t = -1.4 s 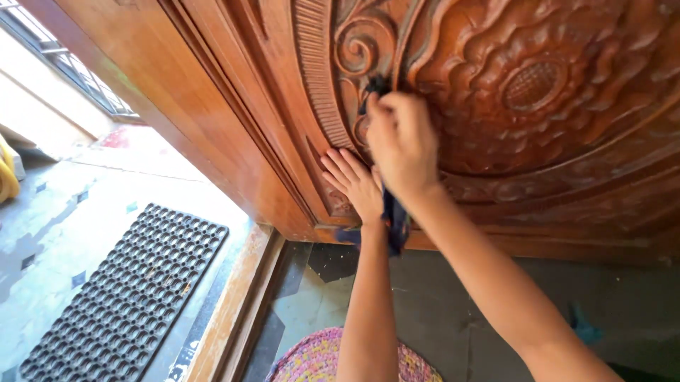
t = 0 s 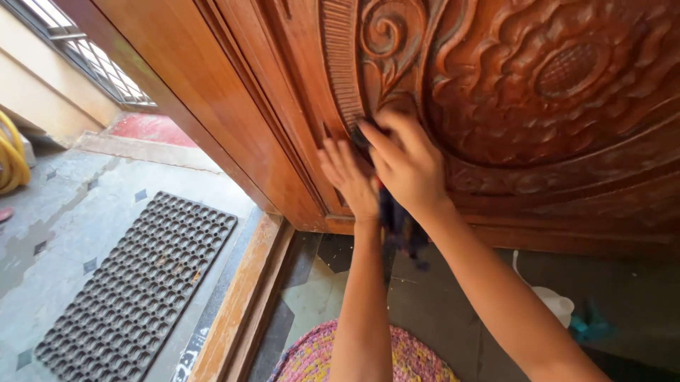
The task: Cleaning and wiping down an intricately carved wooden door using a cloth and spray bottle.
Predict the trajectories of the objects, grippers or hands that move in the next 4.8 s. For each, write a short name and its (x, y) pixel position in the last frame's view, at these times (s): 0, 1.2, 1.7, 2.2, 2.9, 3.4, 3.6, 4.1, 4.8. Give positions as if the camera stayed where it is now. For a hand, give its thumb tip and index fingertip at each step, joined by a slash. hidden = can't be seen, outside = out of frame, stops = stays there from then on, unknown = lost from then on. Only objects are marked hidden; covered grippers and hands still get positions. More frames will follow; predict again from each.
dark navy patterned cloth: (397, 221) (454, 261) (485, 269) (447, 265) (558, 258) (614, 269) (607, 262) (585, 270) (602, 267)
left hand: (375, 164)/(342, 136) (412, 200)/(388, 171) (441, 248)/(426, 214) (415, 245)/(400, 213) (521, 257)/(528, 214) (572, 256)/(582, 210) (573, 253)/(581, 205) (553, 257)/(573, 206) (531, 254)/(550, 212)
right hand: (377, 138)/(366, 119) (486, 224)/(473, 208) (518, 239)/(506, 224) (446, 228)/(443, 220) (664, 238)/(676, 241) outside (656, 227)/(668, 226) (604, 219)/(612, 217) (656, 224)/(661, 227)

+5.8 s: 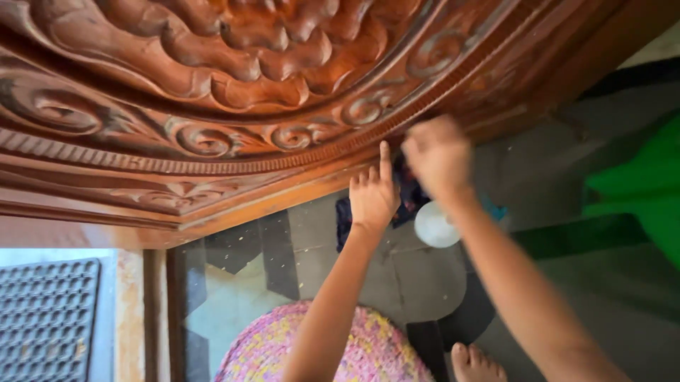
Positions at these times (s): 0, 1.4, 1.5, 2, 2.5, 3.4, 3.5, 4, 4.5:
dark navy patterned cloth: (408, 193) (287, 249) (278, 251) (281, 245) (285, 245) (283, 247) (299, 244) (276, 252) (274, 253)
left hand: (390, 178)/(379, 139) (238, 214)/(222, 205) (220, 213)/(207, 208) (240, 217)/(231, 203) (230, 205)/(219, 192) (235, 210)/(226, 199) (253, 208)/(243, 199) (301, 200)/(295, 192) (299, 201)/(291, 192)
right hand: (412, 136)/(417, 136) (311, 213)/(305, 192) (314, 214)/(303, 194) (311, 212)/(296, 188) (316, 204)/(295, 186) (319, 204)/(297, 188) (318, 208)/(297, 185) (313, 213)/(301, 190) (330, 203)/(325, 195)

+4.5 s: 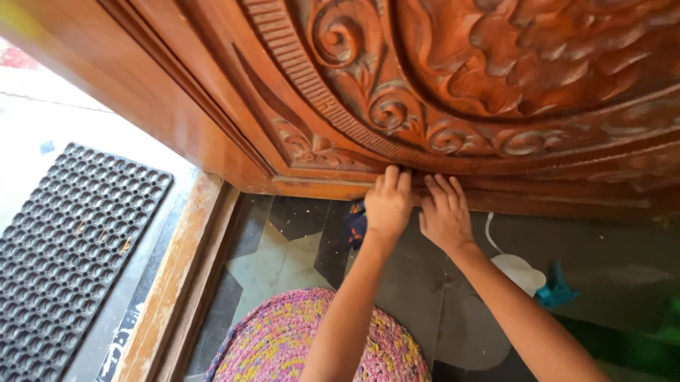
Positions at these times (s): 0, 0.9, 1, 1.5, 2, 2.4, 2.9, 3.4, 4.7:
dark navy patterned cloth: (358, 223) (345, 193) (364, 216) (325, 171) (329, 198) (314, 223) (311, 177) (293, 170) (266, 202)
left hand: (407, 189)/(406, 177) (296, 133)/(289, 112) (338, 162)/(338, 147) (266, 89)/(257, 68) (283, 125)/(280, 112) (350, 166)/(351, 152) (258, 86)/(244, 62) (256, 101)/(245, 82) (279, 131)/(274, 107)
right hand: (424, 207)/(424, 197) (417, 206)/(417, 198) (418, 205)/(417, 198) (416, 202)/(417, 199) (420, 199)/(419, 194) (418, 198)/(420, 194) (417, 204)/(419, 195) (309, 179)/(300, 170) (326, 174)/(321, 159)

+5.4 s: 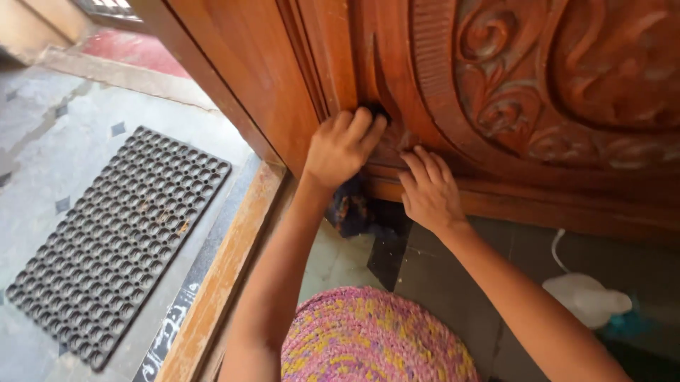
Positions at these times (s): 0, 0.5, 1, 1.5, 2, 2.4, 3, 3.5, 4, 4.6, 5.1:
dark navy patterned cloth: (351, 204) (366, 197) (367, 199) (368, 198) (377, 169) (363, 168) (366, 190) (390, 160) (381, 151) (387, 157) (373, 202)
left hand: (370, 139)/(382, 115) (369, 126)/(378, 100) (374, 138)/(378, 109) (371, 140)/(378, 114) (372, 135)/(372, 126) (379, 134)/(379, 125) (364, 143)/(366, 143) (376, 176)/(381, 159) (370, 175)/(375, 142) (377, 175)/(378, 146) (379, 175)/(380, 147)
right hand: (406, 187)/(404, 174) (397, 182)/(400, 158) (390, 179)/(395, 165) (387, 180)/(391, 167) (390, 172)/(389, 157) (372, 183)/(380, 173) (379, 185)/(379, 175) (392, 173)/(395, 166) (385, 151)/(387, 145) (382, 173)/(392, 148) (401, 169)/(408, 153)

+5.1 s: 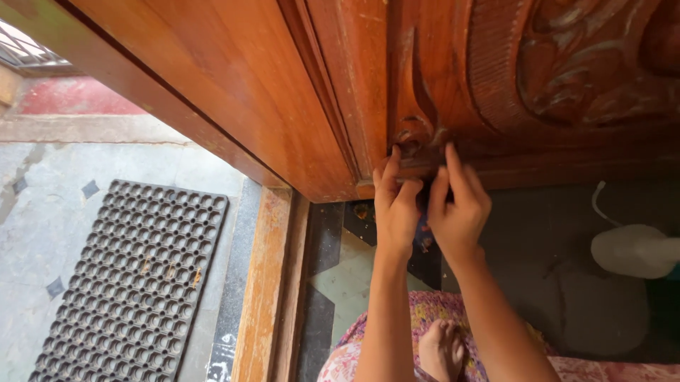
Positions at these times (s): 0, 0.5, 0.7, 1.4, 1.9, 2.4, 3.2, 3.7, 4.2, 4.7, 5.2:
dark navy patterned cloth: (425, 218) (427, 201) (423, 194) (432, 202) (432, 208) (431, 214) (420, 222) (419, 224) (416, 218) (394, 229) (391, 235)
left hand: (414, 181)/(398, 147) (415, 181)/(397, 146) (409, 183)/(398, 147) (390, 176)/(393, 159) (389, 179)/(391, 162) (392, 186)/(393, 166) (381, 185)/(390, 166) (349, 204)/(383, 189) (335, 206)/(374, 187) (324, 206)/(356, 189) (331, 201)/(360, 189)
right hand: (442, 167)/(447, 149) (429, 172)/(441, 142) (431, 177)/(434, 148) (460, 162)/(459, 147) (460, 164)/(464, 158) (456, 170)/(458, 167) (452, 187)/(453, 179) (452, 188)/(454, 186) (472, 179)/(474, 173) (386, 191)/(385, 181) (389, 202)/(382, 191)

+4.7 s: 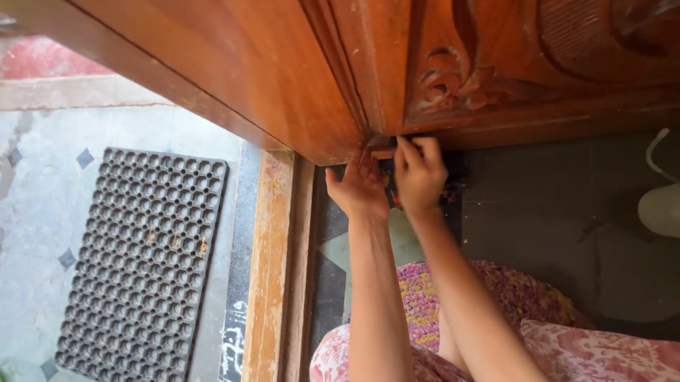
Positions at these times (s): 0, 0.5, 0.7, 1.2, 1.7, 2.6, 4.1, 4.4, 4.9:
dark navy patterned cloth: (409, 191) (405, 196) (435, 181) (450, 178) (503, 172) (519, 165) (602, 154) outside outside
left hand: (328, 168)/(363, 146) (336, 163)/(368, 145) (340, 163)/(356, 144) (371, 155)/(385, 141) (427, 143)/(451, 136) (444, 137)/(465, 136) (540, 122)/(548, 113) outside outside
right hand: (398, 147)/(396, 136) (402, 159)/(393, 147) (492, 143)/(492, 160) (497, 143)/(492, 137) (597, 136)/(598, 130) (579, 120)/(581, 121) outside outside outside

